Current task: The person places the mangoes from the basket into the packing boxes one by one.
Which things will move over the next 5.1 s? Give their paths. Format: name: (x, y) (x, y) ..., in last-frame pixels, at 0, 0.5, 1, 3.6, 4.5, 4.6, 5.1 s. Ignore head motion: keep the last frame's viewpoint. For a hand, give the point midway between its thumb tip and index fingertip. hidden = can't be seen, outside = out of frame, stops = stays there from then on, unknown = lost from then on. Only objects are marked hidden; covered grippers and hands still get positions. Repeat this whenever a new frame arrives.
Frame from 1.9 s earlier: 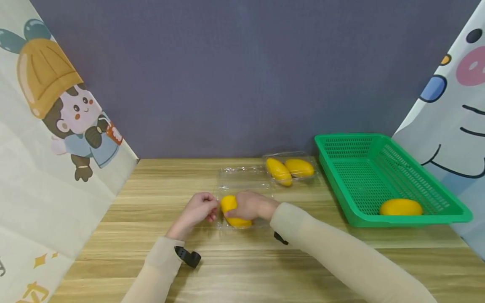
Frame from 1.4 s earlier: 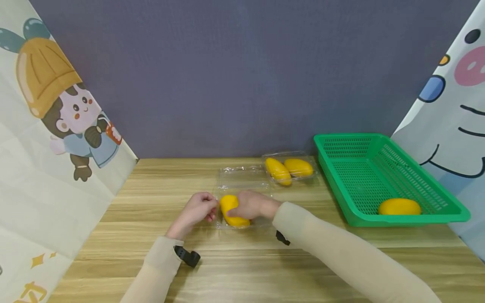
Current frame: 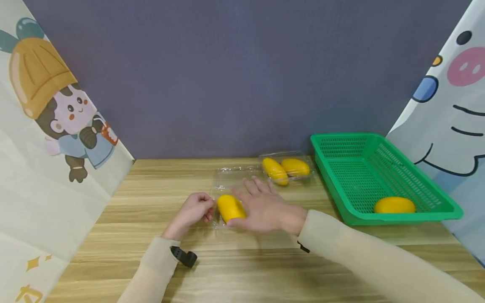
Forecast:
yellow mango: (394, 206) (394, 206) (394, 206) hidden hidden (391, 206) (381, 192)
right hand: (230, 206) (259, 184) (291, 162) unknown

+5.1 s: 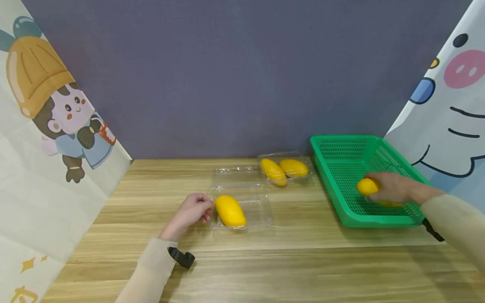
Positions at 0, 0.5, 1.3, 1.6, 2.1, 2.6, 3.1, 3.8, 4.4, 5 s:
yellow mango: (379, 193) (378, 178) (357, 168) (345, 165) (317, 166) (288, 174) (271, 184) (257, 196) (251, 203) (252, 204)
right hand: (369, 190) (370, 175) (350, 165) (336, 162) (310, 164) (281, 172) (263, 181) (249, 185) (243, 191) (246, 195)

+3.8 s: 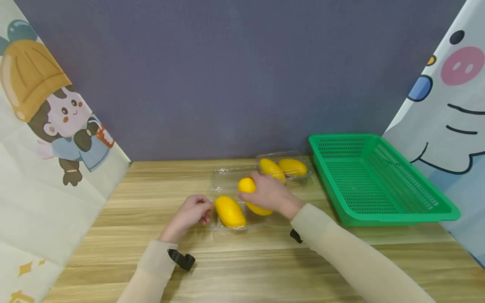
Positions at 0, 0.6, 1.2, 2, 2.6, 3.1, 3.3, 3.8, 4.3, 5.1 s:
yellow mango: (255, 196) (250, 203) (251, 205) (252, 206) (249, 208) (241, 211) stops
clear plastic clamshell box: (241, 203) (241, 203) (241, 203) (240, 203) (237, 203) (232, 205) (230, 205) (230, 201) (229, 204) (230, 211)
left hand: (213, 208) (214, 208) (214, 207) (215, 204) (211, 204) (205, 205) stops
right hand: (247, 186) (242, 191) (245, 195) (248, 198) (247, 197) (263, 193) stops

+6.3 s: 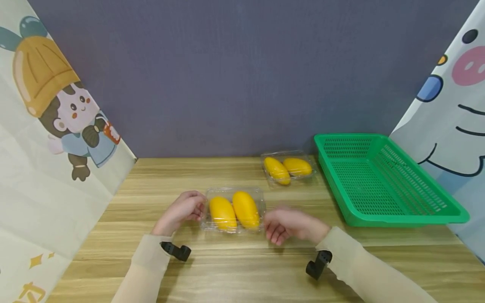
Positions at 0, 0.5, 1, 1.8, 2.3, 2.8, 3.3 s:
yellow mango: (246, 210) (246, 210) (246, 210) (249, 204) (248, 202) (248, 200) hidden
clear plastic clamshell box: (235, 210) (235, 210) (235, 210) (236, 205) (237, 202) (237, 201) hidden
left hand: (207, 202) (207, 203) (207, 203) (207, 225) (209, 223) (210, 221) unknown
right hand: (266, 230) (265, 232) (266, 231) (268, 224) (266, 222) (266, 220) unknown

